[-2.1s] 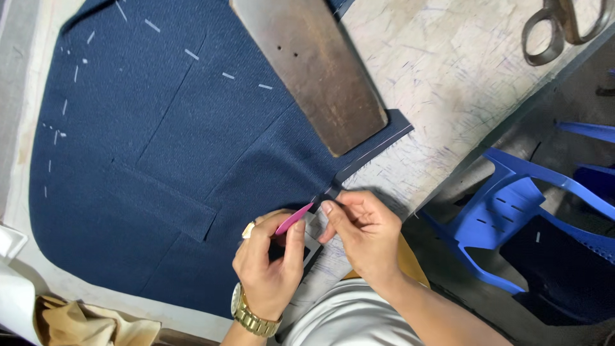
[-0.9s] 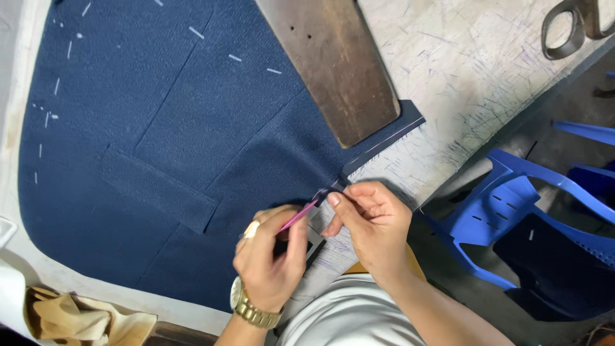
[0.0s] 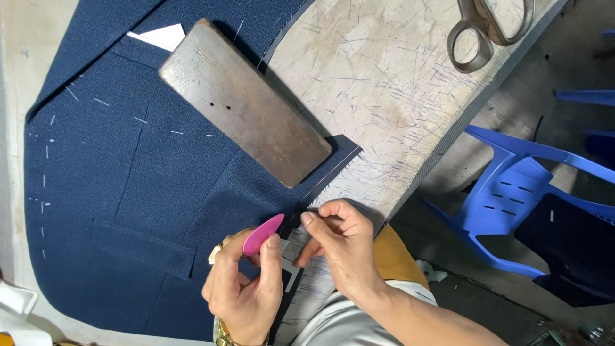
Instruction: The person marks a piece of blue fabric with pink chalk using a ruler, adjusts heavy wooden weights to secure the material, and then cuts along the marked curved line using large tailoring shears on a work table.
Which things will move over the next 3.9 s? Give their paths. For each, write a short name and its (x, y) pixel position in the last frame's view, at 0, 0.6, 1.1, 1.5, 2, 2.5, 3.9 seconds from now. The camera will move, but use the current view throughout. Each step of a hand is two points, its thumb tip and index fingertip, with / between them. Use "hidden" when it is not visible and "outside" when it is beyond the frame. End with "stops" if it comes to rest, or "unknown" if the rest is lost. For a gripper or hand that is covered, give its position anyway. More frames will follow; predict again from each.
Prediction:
pink tailor's chalk: (262, 235) (288, 215) (293, 213) (294, 212) (246, 273) outside (295, 267)
small clear ruler: (240, 284) (240, 284) (240, 284) (240, 284) (240, 284) (240, 284) (269, 269)
left hand: (270, 234)/(257, 233) (290, 217)/(285, 210) (290, 216)/(287, 213) (290, 216)/(287, 211) (252, 270)/(244, 269) outside (285, 310)/(257, 296)
right hand: (304, 216)/(318, 219) (316, 237)/(317, 235) (312, 233)/(315, 234) (313, 229)/(315, 232) (315, 239)/(321, 244) (334, 296)/(332, 294) (302, 270)/(295, 262)

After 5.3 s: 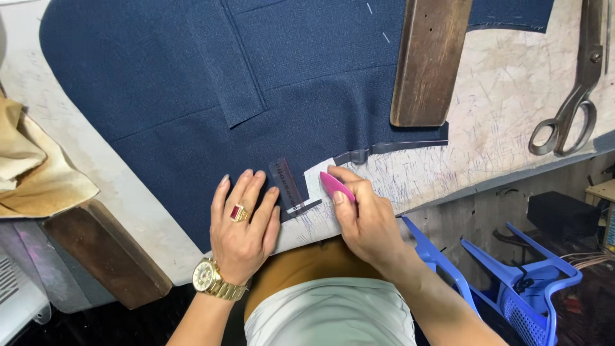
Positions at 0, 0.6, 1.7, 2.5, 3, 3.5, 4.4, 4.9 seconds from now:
pink tailor's chalk: (335, 186) (341, 183) (358, 180) (365, 204) (327, 219) (369, 210) (371, 203) (395, 214)
navy blue fabric jacket panel: (269, 82) (269, 82) (269, 82) (269, 82) (294, 73) (291, 79) stops
left hand: (276, 206)/(279, 190) (159, 224)/(172, 208) (299, 198)/(300, 177) (206, 219)/(206, 206) (181, 228)/(177, 213) (252, 255)/(246, 230) (185, 183)/(187, 159) (197, 230)/(195, 222)
right hand: (336, 190)/(342, 197) (342, 185)/(348, 191) (358, 192)/(365, 194) (366, 204)/(368, 215) (330, 225)/(333, 232) (371, 212)/(371, 221) (374, 205)/(372, 211) (398, 215)/(395, 220)

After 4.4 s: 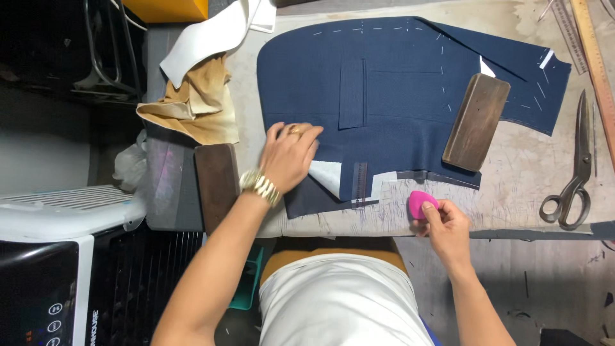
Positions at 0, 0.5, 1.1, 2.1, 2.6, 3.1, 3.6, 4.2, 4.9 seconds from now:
pink tailor's chalk: (422, 204) (438, 218) (413, 181) (396, 181) (392, 179) (390, 173) (392, 207) (423, 199) (437, 145)
small clear ruler: (359, 185) (359, 185) (359, 185) (367, 185) (367, 184) (367, 184) (368, 183) (360, 181) (373, 186)
left hand: (314, 142)/(321, 129) (293, 185)/(291, 181) (339, 181)/(343, 177) (375, 198)/(380, 175) (374, 197)/(380, 174) (374, 197)/(380, 173) (376, 195)/(377, 174) (367, 184)/(370, 165) (404, 190)/(382, 177)
right hand: (424, 204)/(421, 211) (440, 218)/(437, 224) (415, 184)/(415, 190) (397, 184)/(401, 179) (393, 182)/(399, 174) (389, 175)/(394, 168) (393, 210)/(395, 204) (422, 199)/(421, 203) (437, 150)/(427, 149)

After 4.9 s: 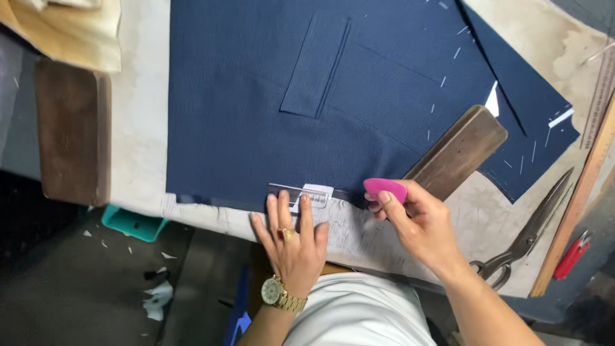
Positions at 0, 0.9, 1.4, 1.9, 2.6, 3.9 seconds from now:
pink tailor's chalk: (384, 189) (368, 161) (349, 166) (350, 163) (307, 182) (448, 270)
small clear ruler: (298, 196) (308, 193) (308, 193) (308, 192) (303, 191) (146, 134)
left hand: (326, 222)/(306, 197) (334, 220)/(317, 195) (334, 219)/(317, 194) (334, 217)/(318, 194) (330, 218)/(317, 198) (151, 135)/(122, 99)
right hand: (381, 196)/(372, 187) (368, 168)/(361, 159) (350, 173)/(341, 164) (351, 171)/(343, 162) (317, 195)/(308, 179) (450, 274)/(451, 258)

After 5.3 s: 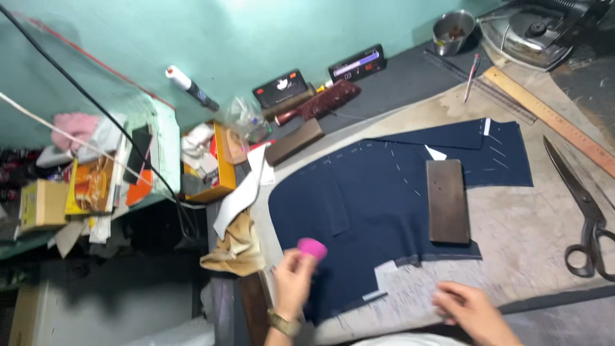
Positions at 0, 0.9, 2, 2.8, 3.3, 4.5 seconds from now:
pink tailor's chalk: (311, 249) (248, 150) hidden hidden hidden hidden
brown wooden block weight with two holes: (447, 202) (447, 202) (404, 95) (428, 103) stops
left hand: (310, 254)/(307, 254) (243, 160)/(240, 172) (380, 258)/(377, 251) (373, 251)/(375, 245) (378, 254)/(377, 246) (366, 245)/(371, 237)
right hand: (437, 296)/(433, 286) (494, 329)/(494, 324) (428, 114)/(406, 94) (449, 230)/(457, 210) (454, 233)/(460, 214) (454, 258)/(451, 253)

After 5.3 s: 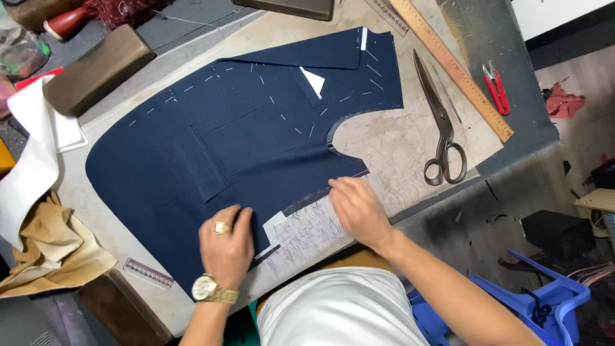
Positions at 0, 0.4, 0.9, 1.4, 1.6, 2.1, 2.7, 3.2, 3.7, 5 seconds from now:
large metal tailoring shears: (443, 127) (443, 127) (443, 127) (443, 127) (443, 127) (443, 127) (443, 127) (443, 127) (443, 127) (452, 144)
left hand: (241, 221)/(249, 209) (250, 235)/(240, 213) (249, 236)/(238, 214) (321, 225)/(322, 210) (309, 215)/(310, 200) (280, 202)/(284, 187) (314, 222)/(306, 199) (251, 243)/(235, 221) (240, 247)/(221, 226) (336, 190)/(331, 175)
right hand: (332, 197)/(332, 193) (342, 204)/(343, 196) (361, 191)/(362, 183) (361, 193)/(361, 184) (365, 194)/(368, 186) (364, 198)/(368, 186) (354, 201)/(355, 189) (339, 213)/(341, 202) (353, 206)/(354, 197) (453, 167)/(456, 175)

